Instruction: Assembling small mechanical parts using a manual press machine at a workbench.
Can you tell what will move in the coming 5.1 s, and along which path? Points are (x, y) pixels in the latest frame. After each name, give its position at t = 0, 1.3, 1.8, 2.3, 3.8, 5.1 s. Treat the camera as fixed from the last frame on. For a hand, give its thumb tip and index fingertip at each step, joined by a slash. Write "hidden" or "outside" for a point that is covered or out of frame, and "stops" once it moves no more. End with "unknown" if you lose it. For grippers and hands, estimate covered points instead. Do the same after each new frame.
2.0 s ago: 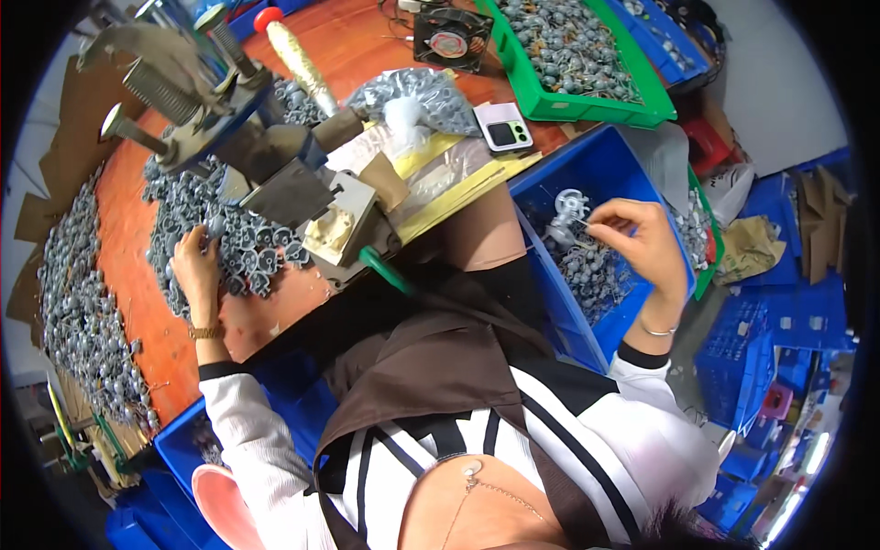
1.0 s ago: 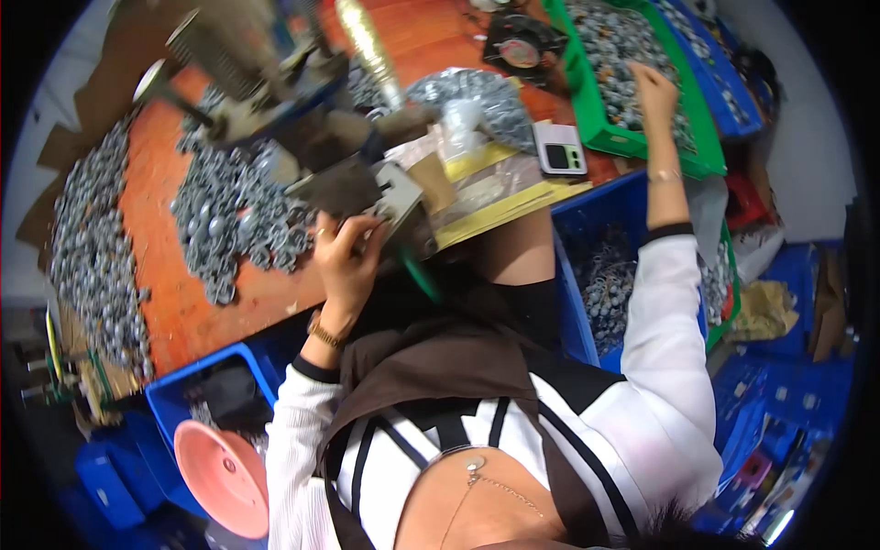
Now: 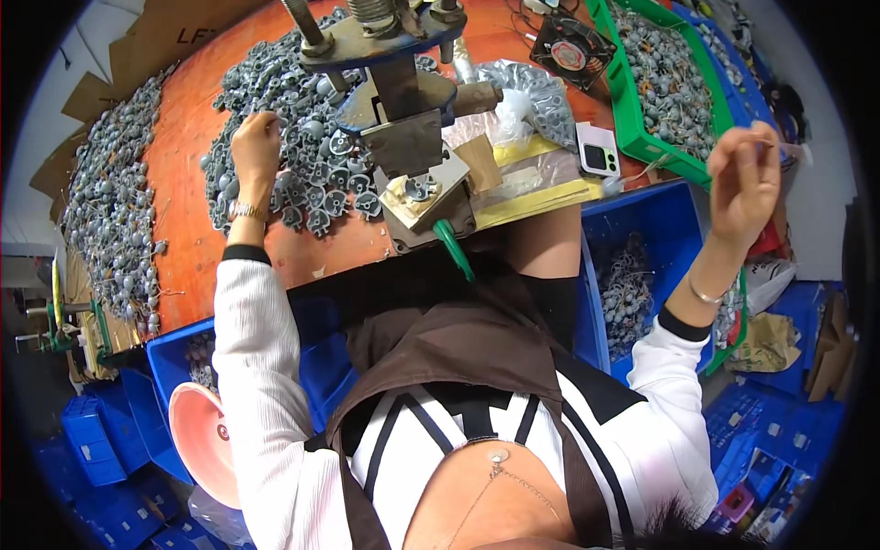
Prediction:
gray plastic shell: (419, 188) (419, 188) (419, 188) (419, 188) (444, 204) hidden
gray ball with cord: (763, 143) (449, 234) (446, 227) (425, 198) (442, 217) hidden
small gray plastic insert: hidden (439, 224) (436, 226) (409, 191) (437, 205) hidden
left hand: (277, 120)/(277, 117) (432, 248)/(438, 224) (439, 245)/(412, 208) (413, 202)/(402, 189) (264, 167)/(255, 152) (412, 197)/(394, 179)
right hand: (747, 156)/(743, 129) (454, 234)/(447, 240) (454, 218)/(457, 213) (427, 201)/(437, 195) (465, 215)/(474, 215) (662, 104)/(656, 95)

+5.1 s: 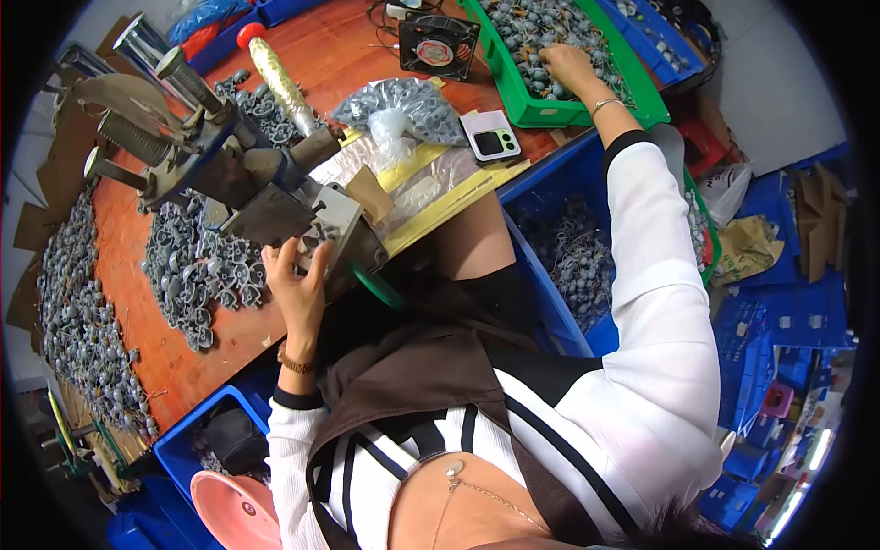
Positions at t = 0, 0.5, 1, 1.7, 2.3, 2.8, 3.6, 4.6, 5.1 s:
press lever with red knob: (279, 80) (279, 80) (279, 80) (279, 80) (279, 80) (279, 80) (279, 80) (348, 64) (318, 105)
gray plastic shell: (308, 249) (325, 239) (325, 239) (325, 239) (325, 239) (325, 239) (325, 239) (325, 239) (410, 237)
gray ball with cord: hidden (571, 40) outside (345, 273) (343, 278) (401, 287) (334, 252) (372, 262) (462, 264)
small gray plastic insert: hidden hidden hidden (295, 264) (303, 274) (363, 267) (316, 246) (318, 246) (406, 242)
left hand: (324, 249)/(304, 238) (319, 254)/(299, 225) (192, 249)/(193, 236) (293, 272)/(281, 242) (308, 283)/(295, 254) (295, 302)/(297, 293) (323, 256)/(310, 248) (307, 277)/(293, 259) (199, 276)/(195, 265)
right hand: (553, 63)/(544, 57) (567, 33)/(571, 34) outside (353, 276)/(369, 291) (349, 281)/(361, 286) (365, 243)/(365, 247) (342, 251)/(351, 242) (366, 175)/(374, 155) (441, 240)/(444, 230)

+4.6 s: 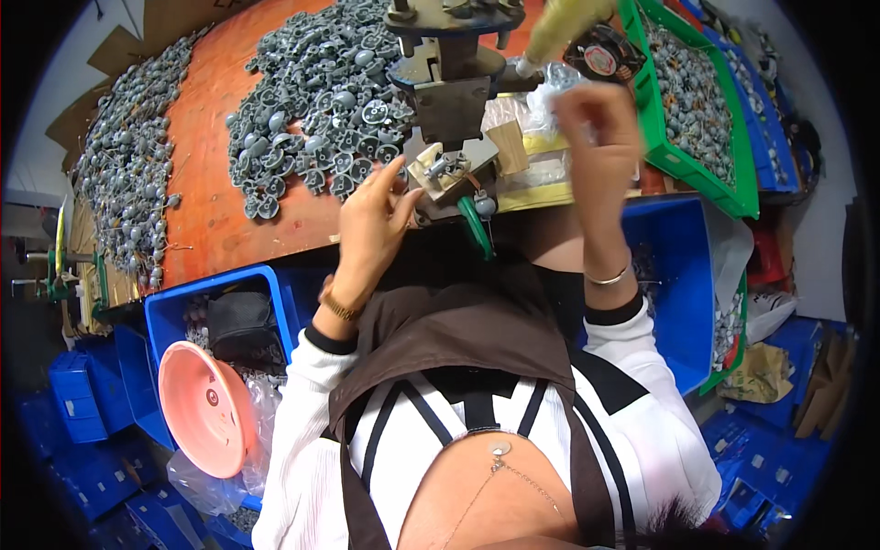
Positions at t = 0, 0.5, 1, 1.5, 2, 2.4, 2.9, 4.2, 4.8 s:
press lever with red knob: (561, 27) (505, 44) stops
gray plastic shell: (448, 166) (536, 197) hidden hidden hidden hidden hidden hidden hidden
gray ball with cord: (483, 205) (567, 244) hidden hidden hidden hidden hidden hidden hidden
small gray plastic insert: (439, 166) (533, 199) hidden hidden hidden hidden hidden hidden hidden
gray plastic shell: hidden hidden (288, 131) (348, 146) (452, 158) stops
gray ball with cord: hidden hidden hidden (690, 103) (669, 195) (641, 202) (558, 262) (482, 212) (472, 208)
small gray plastic insert: hidden hidden hidden hidden hidden hidden hidden (418, 174) (455, 193)
left hand: (414, 190)/(408, 167) (285, 148)/(287, 136) (294, 135)/(286, 127) (334, 165)/(341, 146) (454, 177)/(453, 166) (334, 134)/(337, 119) (308, 116)/(307, 107) (399, 179)/(406, 162) (449, 211)/(462, 194)
right hand: (544, 122)/(556, 109) (560, 214)/(564, 207) (691, 120)/(689, 119) (688, 95)/(690, 109) (706, 151)/(676, 137) (674, 168)/(661, 154) (563, 237)/(553, 251) (490, 216)/(494, 214) (480, 189)/(465, 194)

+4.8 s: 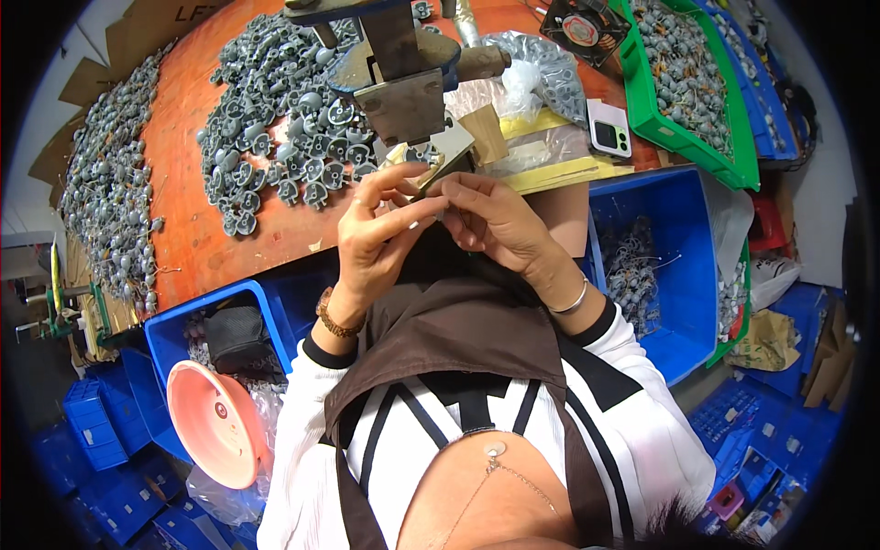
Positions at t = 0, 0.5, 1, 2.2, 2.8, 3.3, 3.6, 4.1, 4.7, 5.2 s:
gray plastic shell: (422, 154) (422, 154) (422, 154) (422, 175) hidden hidden hidden hidden hidden hidden
gray ball with cord: (448, 206) (435, 197) (437, 172) (431, 189) hidden hidden hidden hidden hidden hidden
small gray plastic insert: (428, 194) (419, 204) (408, 162) (416, 179) hidden hidden hidden hidden hidden hidden
gray plastic shell: hidden hidden hidden hidden (344, 159) (418, 155) stops
gray ball with cord: hidden hidden hidden hidden hidden (701, 79) (716, 176) (623, 181) (597, 271) (577, 321)
left hand: (423, 213)/(434, 195) (428, 214)/(418, 189) (408, 175)/(403, 157) (267, 151)/(258, 141) (364, 161)/(346, 144) (416, 172)/(391, 154) (354, 187)/(331, 156) (347, 163)/(325, 139) (326, 179)/(315, 156) (279, 130)/(275, 120)
right hand: (454, 186)/(440, 192) (436, 192)/(436, 182) (449, 159)/(456, 156) (460, 192)/(468, 185) (689, 158)/(689, 164) (718, 66)/(709, 62) (735, 156)/(726, 172) (631, 156)/(607, 152) (567, 295)/(556, 285) (574, 329)/(579, 332)

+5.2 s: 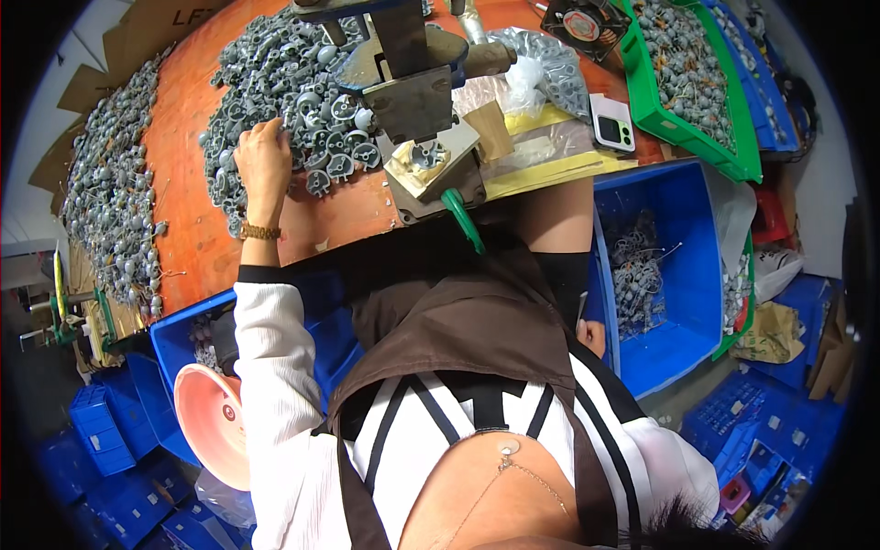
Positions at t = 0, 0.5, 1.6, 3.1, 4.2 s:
gray ball with cord: (583, 316) (584, 322) (544, 208) (438, 199) (430, 171)
small gray plastic insert: hidden hidden (291, 130) (418, 197) (415, 160)
left hand: (282, 129)/(279, 119) (296, 124)/(288, 120) (288, 113)/(280, 115) (425, 205)/(429, 180) (417, 168)/(408, 154)
right hand: (581, 324)/(586, 327) (585, 332)/(586, 337) (546, 210)/(537, 208) (441, 202)/(444, 211) (430, 176)/(444, 164)

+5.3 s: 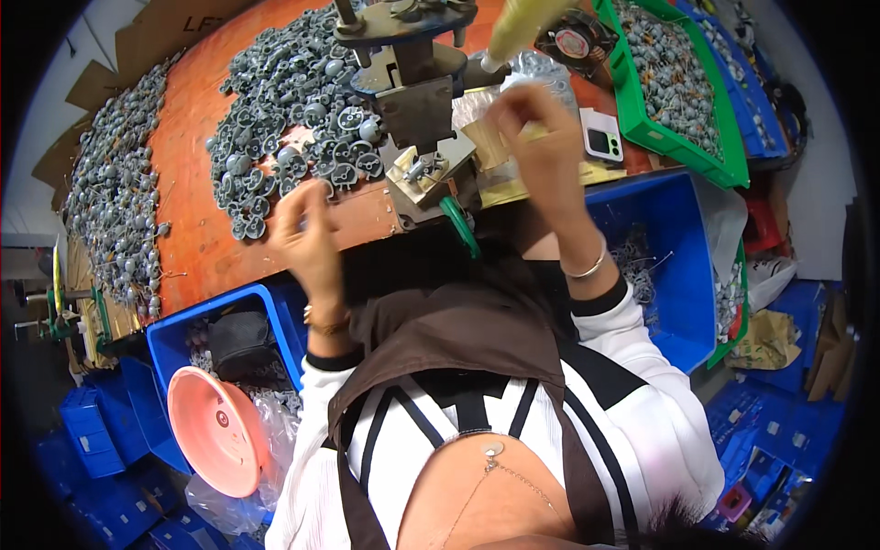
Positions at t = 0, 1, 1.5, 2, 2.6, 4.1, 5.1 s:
press lever with red knob: (520, 27) (469, 37) stops
gray ball with cord: hidden hidden (691, 73) (688, 81) (719, 98) (453, 202) (433, 189)
left hand: (322, 190)/(325, 184) (415, 179)/(421, 154) (409, 188)/(393, 156) (307, 174)/(259, 156) (262, 108)/(248, 98) (411, 195)/(397, 162) (423, 198)/(414, 179)
right hand: (482, 115)/(498, 101) (698, 120)/(700, 125) (691, 67)/(692, 76) (701, 65)/(695, 70) (740, 94)/(730, 79) (467, 203)/(478, 207) (441, 187)/(445, 182)

